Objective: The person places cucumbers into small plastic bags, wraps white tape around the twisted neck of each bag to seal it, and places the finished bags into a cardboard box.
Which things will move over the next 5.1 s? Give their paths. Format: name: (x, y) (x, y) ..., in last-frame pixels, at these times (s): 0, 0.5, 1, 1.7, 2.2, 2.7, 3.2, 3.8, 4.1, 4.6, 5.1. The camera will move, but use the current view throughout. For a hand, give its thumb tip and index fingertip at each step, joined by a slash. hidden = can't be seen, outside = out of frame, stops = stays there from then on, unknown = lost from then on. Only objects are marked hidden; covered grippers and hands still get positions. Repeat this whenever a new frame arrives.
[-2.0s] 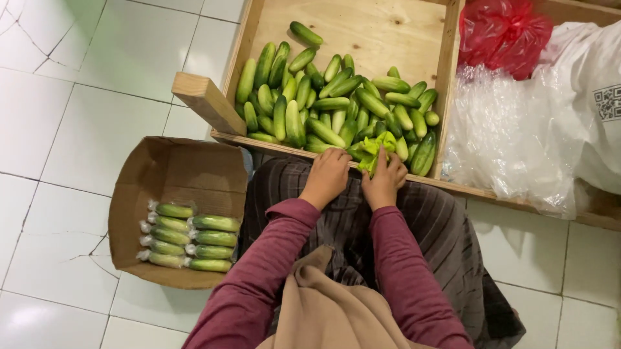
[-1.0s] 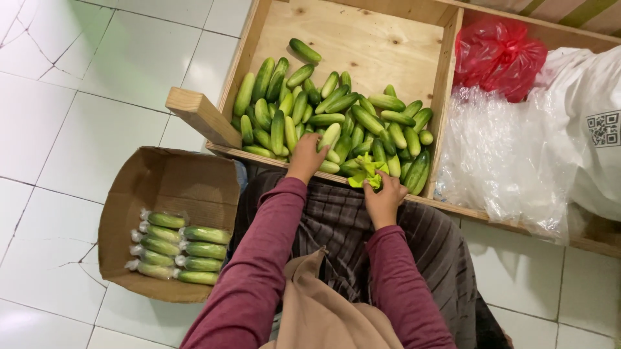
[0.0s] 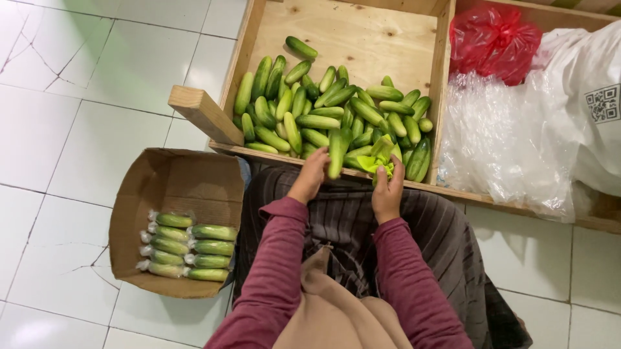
lime green cloth: (378, 158) (355, 169) (347, 175) (354, 162) (359, 165) (334, 178) (334, 171) (348, 168) (333, 183) (357, 167) (330, 190)
green cucumber with a pale tip: (336, 153) (346, 172) (344, 180) (349, 172) (335, 162) (339, 165) (338, 167) (344, 184) (344, 168) (349, 183) (340, 166)
left hand: (332, 158)/(333, 145) (346, 170)/(348, 167) (340, 172)/(344, 167) (350, 169)/(353, 166) (337, 153)/(332, 153) (338, 164)/(342, 157) (332, 158)/(343, 156) (344, 161)/(353, 161) (339, 158)/(343, 161) (352, 166)/(355, 164) (334, 155)/(336, 156)
right hand: (384, 164)/(392, 154) (356, 175)/(374, 152) (351, 183)/(348, 168) (363, 167)/(363, 157) (361, 165)/(370, 167) (340, 180)/(342, 162) (337, 172)/(338, 164) (359, 167)/(354, 154) (339, 176)/(340, 169) (367, 158)/(368, 153) (337, 184)/(336, 182)

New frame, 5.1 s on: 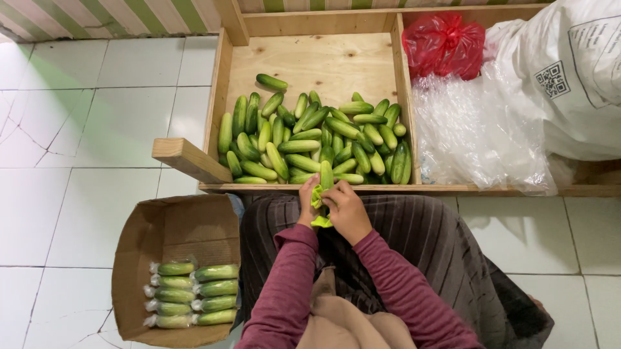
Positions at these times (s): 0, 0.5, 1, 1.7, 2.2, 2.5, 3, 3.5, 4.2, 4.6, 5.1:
lime green cloth: (318, 206) (336, 181) (319, 193) (319, 195) (340, 181) (315, 197) (330, 180) (336, 194) (339, 192) (326, 200) (342, 193)
green cucumber with a pale tip: (326, 181) (335, 196) (328, 180) (326, 183) (332, 197) (320, 182) (329, 199) (327, 196) (330, 196) (323, 187) (333, 198)
left hand: (319, 172)/(321, 173) (333, 179)/(337, 178) (323, 173)/(327, 170) (319, 174)/(322, 173) (330, 177)/(333, 173) (310, 172)/(313, 167) (325, 179)/(329, 176) (324, 177)/(329, 177) (327, 172)/(334, 176) (318, 172)/(325, 175) (331, 174)/(336, 177)
right hand: (324, 199)/(322, 197) (342, 181)/(341, 176) (327, 200)/(319, 194) (323, 201)/(317, 193) (339, 187)/(337, 177) (319, 204)/(311, 192) (333, 189)/(328, 178) (337, 185)/(330, 176) (341, 186)/(334, 176) (332, 198)/(323, 190) (346, 184)/(339, 174)

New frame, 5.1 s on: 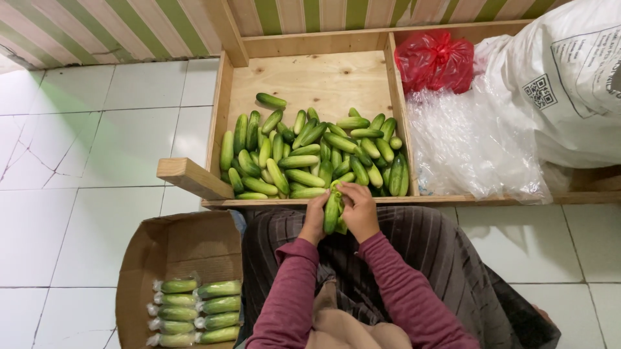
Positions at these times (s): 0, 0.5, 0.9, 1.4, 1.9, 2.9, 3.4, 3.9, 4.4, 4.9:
lime green cloth: (340, 206) (317, 207) (340, 205) (322, 211) (340, 204) (324, 205) (330, 202) (338, 206) (330, 204) (321, 207)
green cucumber with a pale tip: (332, 210) (323, 198) (330, 210) (319, 198) (331, 209) (325, 202) (325, 205) (330, 212) (328, 208) (326, 198)
left hand: (330, 187)/(334, 189) (313, 185)/(318, 180) (329, 187)/(332, 189) (313, 186)/(320, 187) (332, 189)/(337, 194) (318, 184)/(323, 182) (319, 184)/(321, 183) (330, 188)/(334, 189) (327, 187)/(331, 189) (318, 185)/(323, 188)
right hand: (344, 196)/(337, 187) (316, 221)/(314, 210) (336, 196)/(334, 186) (325, 216)/(317, 206) (341, 197)/(337, 185) (327, 210)/(321, 201) (334, 206)/(328, 195) (337, 200)/(334, 190) (332, 204)/(327, 195) (326, 214)/(318, 205)

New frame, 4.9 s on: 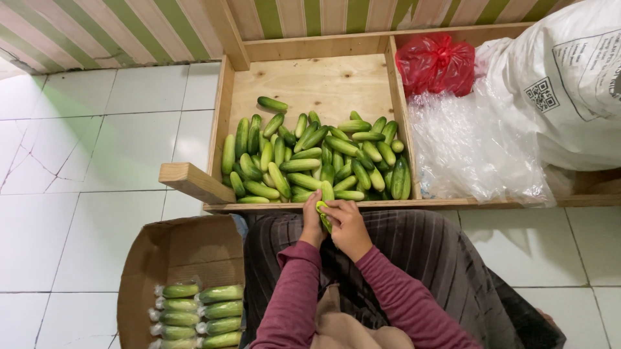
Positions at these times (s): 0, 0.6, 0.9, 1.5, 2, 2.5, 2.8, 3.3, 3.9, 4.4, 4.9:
lime green cloth: (322, 210) (328, 205) (329, 208) (335, 209) (336, 207) (319, 214) (315, 215) (337, 215) (340, 218) (316, 213) (341, 219)
green cucumber with a pale tip: (327, 202) (325, 210) (328, 209) (330, 211) (331, 213) (321, 202) (319, 202) (327, 210) (335, 212) (318, 200) (335, 212)
left hand: (319, 189)/(324, 192) (320, 187)/(325, 189) (324, 189)/(328, 193) (324, 189)/(328, 189) (331, 191)/(335, 191) (316, 191)/(323, 193) (315, 191)/(322, 189) (325, 186)/(332, 189) (329, 190)/(336, 190) (310, 188)/(324, 189) (333, 191)/(338, 191)
right hand: (327, 217)/(319, 209) (331, 212)/(327, 201) (332, 209)/(326, 201) (337, 206)/(333, 195) (337, 206)/(331, 197) (323, 220)/(317, 211) (319, 220)/(313, 211) (336, 205)/(332, 194) (340, 203)/(334, 194) (321, 217)/(314, 212) (342, 202)/(337, 192)

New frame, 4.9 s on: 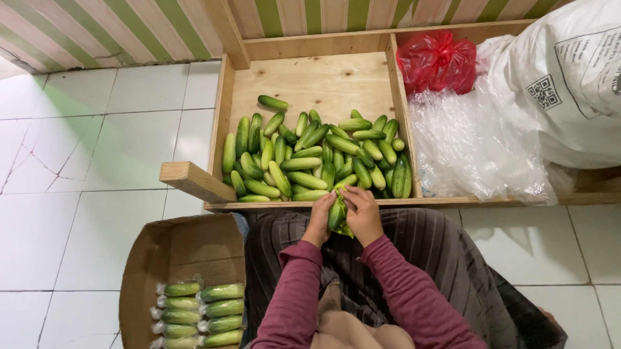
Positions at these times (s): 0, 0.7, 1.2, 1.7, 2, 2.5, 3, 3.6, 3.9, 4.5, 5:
lime green cloth: (343, 218) (345, 217) (323, 207) (322, 211) (344, 216) (353, 206) (332, 212) (341, 210) (320, 217) (344, 215) (333, 208)
green cucumber with a pale tip: (337, 210) (336, 208) (328, 197) (327, 199) (334, 211) (340, 211) (323, 202) (333, 210) (321, 200) (335, 213) (329, 206)
left hand: (335, 190)/(339, 189) (334, 192)/(337, 195) (321, 191)/(326, 191) (322, 188)/(326, 194) (333, 195)/(337, 197) (340, 197)/(346, 194) (316, 187)/(320, 181) (330, 191)/(332, 186) (311, 187)/(313, 186) (335, 192)/(339, 190) (325, 187)/(333, 188)
right hand: (344, 201)/(339, 191) (349, 197)/(340, 190) (335, 212)/(317, 208) (332, 218)/(319, 212) (348, 198)/(338, 192) (360, 195)/(354, 179) (333, 213)/(326, 202) (343, 205)/(338, 192) (323, 224)/(315, 219) (344, 202)/(338, 193) (338, 207)/(329, 199)

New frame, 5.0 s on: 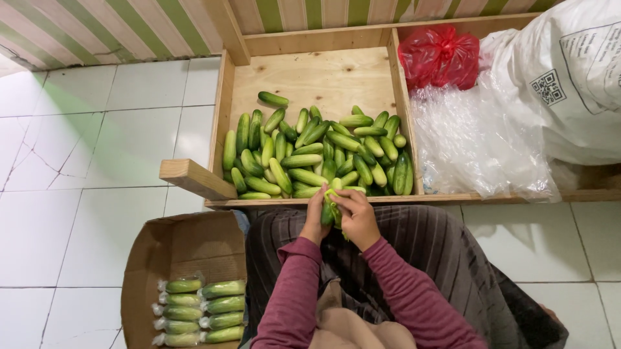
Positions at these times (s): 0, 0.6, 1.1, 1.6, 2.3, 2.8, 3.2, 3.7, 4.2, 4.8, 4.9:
lime green cloth: (334, 205) (320, 209) (353, 206) (363, 203) stops
green cucumber with a pale tip: (330, 203) (323, 197) (340, 206) (362, 197) (450, 224) (449, 220) (443, 218) (448, 220) (436, 204) (409, 186) (402, 194)
small clear plastic bag: hidden hidden hidden hidden hidden hidden (453, 149) (443, 132) (378, 176) (360, 208) (356, 221)
left hand: (326, 184)/(334, 184) (315, 184)/(325, 184) (335, 188)/(337, 191) (358, 192)/(349, 186) (455, 176)/(457, 159) (459, 169)/(457, 161) (454, 161)/(449, 157) (443, 141)/(438, 139) (375, 188)/(371, 175) (353, 220)/(356, 211) (361, 225)/(355, 205)
right hand: (338, 204)/(329, 196) (325, 214)/(315, 209) (360, 198)/(356, 187) (359, 193)/(368, 182) (447, 223)/(454, 211) (446, 217)/(451, 207) (440, 217)/(445, 208) (445, 218)/(451, 208) (418, 203)/(425, 195) (379, 193)/(401, 173) (372, 205)/(389, 183)

